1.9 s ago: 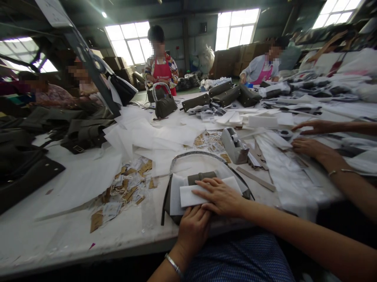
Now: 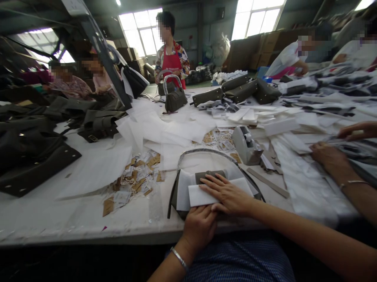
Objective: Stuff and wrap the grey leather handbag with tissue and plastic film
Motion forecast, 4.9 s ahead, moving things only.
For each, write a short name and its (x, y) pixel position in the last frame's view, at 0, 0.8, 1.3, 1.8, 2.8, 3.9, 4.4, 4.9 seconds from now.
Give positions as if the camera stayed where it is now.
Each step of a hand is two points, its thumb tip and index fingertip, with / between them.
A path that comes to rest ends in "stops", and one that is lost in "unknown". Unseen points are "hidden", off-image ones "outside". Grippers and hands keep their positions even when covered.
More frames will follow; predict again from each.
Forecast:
grey leather handbag: (211, 191) (210, 191) (213, 194) (215, 197) (215, 193) (220, 191) (218, 190) (210, 188)
white rectangular foam pad: (219, 193) (215, 193) (216, 193) (219, 191) (219, 195) (218, 194) (217, 194) (210, 191)
white foam tube: hidden hidden hidden hidden hidden hidden outside (263, 240)
left hand: (215, 219)/(220, 210) (213, 219)/(220, 212) (213, 197)/(211, 180) (223, 207)/(224, 190) (224, 210)/(228, 194) (223, 214)/(229, 196) (220, 213)/(229, 196) (210, 204)/(223, 193)
right hand: (211, 211)/(200, 188) (208, 207)/(197, 194) (208, 203)/(199, 194) (265, 187)/(247, 177) (240, 209)/(230, 189) outside unknown

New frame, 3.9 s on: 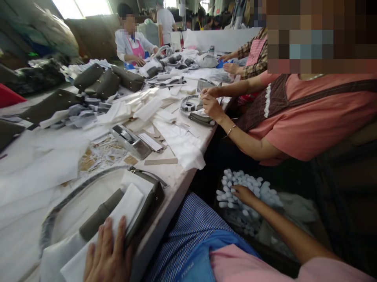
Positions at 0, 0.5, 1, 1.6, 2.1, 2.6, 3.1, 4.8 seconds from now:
grey leather handbag: (109, 227) (107, 229) (106, 229) (108, 235) (111, 232) (112, 229) (110, 232) hidden
white rectangular foam pad: (109, 233) (107, 235) (107, 233) (109, 230) (113, 224) (113, 225) (113, 231) hidden
white foam tube: hidden (243, 173) (176, 214) (152, 209) (131, 236) (140, 225) hidden (149, 199)
left hand: (130, 243)/(123, 220) (128, 244)/(123, 221) (121, 241)/(122, 220) (126, 245)/(118, 217) (117, 252)/(122, 217) (114, 256)/(125, 216) (124, 242)/(131, 212) unknown
right hand: (233, 192)/(229, 189) (270, 144)/(259, 146) (198, 225)/(190, 213) (138, 229)/(134, 230) (155, 218)/(134, 226) (159, 202)/(148, 210) (152, 198)/(138, 202) (189, 149)/(184, 147)

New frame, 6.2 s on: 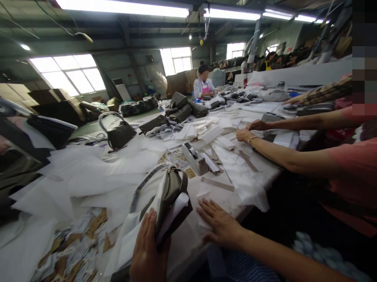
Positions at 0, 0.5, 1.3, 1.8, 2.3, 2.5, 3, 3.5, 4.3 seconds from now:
grey leather handbag: (154, 216) (165, 221) (168, 234) (170, 232) (164, 226) (163, 224) (159, 221) (164, 222) (166, 222)
white rectangular foam pad: (141, 227) (164, 223) (169, 235) (170, 232) (164, 224) (164, 225) (164, 219) (165, 223) (167, 220)
white foam tube: (173, 215) (197, 220) hidden hidden (153, 269) stops
clear plastic film strip: (209, 231) (207, 228) (185, 192) (184, 187) (176, 185) (182, 198) (185, 204) (188, 210) (194, 216)
left hand: (165, 230)/(153, 215) (176, 235)/(181, 215) (189, 247)/(191, 226) (188, 246)/(190, 225) (180, 234)/(185, 216) (181, 231)/(184, 214) (185, 218)/(187, 212) (186, 222)/(188, 211) (196, 224)/(189, 210)
right hand: (203, 236)/(197, 208) (200, 193)/(196, 191) (169, 188)/(171, 183) (171, 184)/(172, 182) (175, 188)/(172, 179) (189, 201)/(179, 184) unknown

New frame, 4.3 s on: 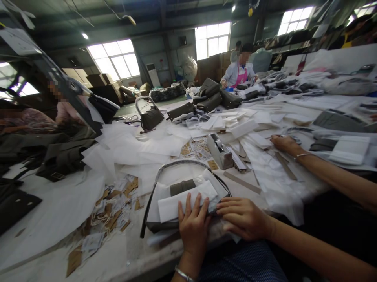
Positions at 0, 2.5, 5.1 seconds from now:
left hand: (214, 213)/(209, 198) (203, 214)/(212, 204) unknown
right hand: (224, 226)/(217, 219) (219, 220)/(215, 220) (217, 146)/(218, 148)

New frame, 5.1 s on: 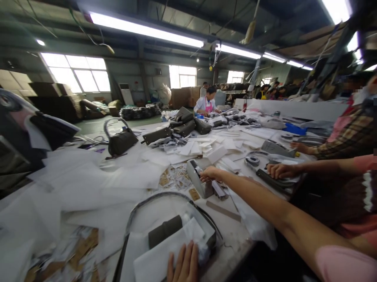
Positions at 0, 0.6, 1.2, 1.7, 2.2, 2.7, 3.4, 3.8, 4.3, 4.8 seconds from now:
grey leather handbag: hidden (169, 250) (169, 253) (169, 253) (170, 251) (171, 252) (170, 253) (171, 252) (168, 255) (175, 242)
white rectangular foam pad: hidden (170, 254) (170, 253) (172, 252) (171, 253) (172, 254) (172, 253) (173, 253) (170, 250) (176, 239)
clear plastic film strip: hidden (198, 239) (198, 240) (198, 239) (198, 242) (200, 240) (193, 233) (199, 239) (195, 233) (198, 224)
piece of clear tape: hidden (210, 186) (215, 191) (203, 236) (193, 236) (192, 234) hidden hidden hidden hidden
right hand: (197, 174)/(198, 176) (212, 181)/(212, 186) (218, 196)/(217, 197) (212, 246)/(212, 247) (197, 235)/(194, 231) (186, 238)/(187, 226) (182, 216)/(176, 207) (187, 234)/(171, 214) (206, 257)/(192, 241) (208, 265)/(203, 251)

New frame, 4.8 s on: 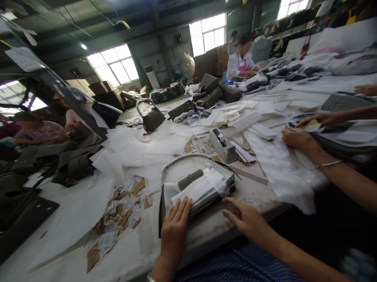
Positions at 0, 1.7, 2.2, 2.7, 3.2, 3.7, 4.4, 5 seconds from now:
grey leather handbag: (196, 191) hidden hidden (187, 191) (178, 174) (216, 209) (217, 203) (219, 196)
white rectangular foam pad: (197, 189) hidden hidden (186, 191) (164, 178) (214, 207) (216, 204) (221, 197)
clear plastic film strip: (217, 181) hidden hidden (204, 176) (184, 157) hidden hidden hidden
clear plastic film strip: hidden (282, 174) (265, 180) (242, 216) (217, 222) (202, 200) (187, 179) (185, 180)
right hand: (224, 210)/(221, 201) (282, 155)/(276, 156) (249, 191)/(244, 191) (224, 210)/(223, 188) (186, 197)/(184, 189) (207, 190)/(201, 186) (183, 170)/(186, 171) (180, 175)/(181, 174)

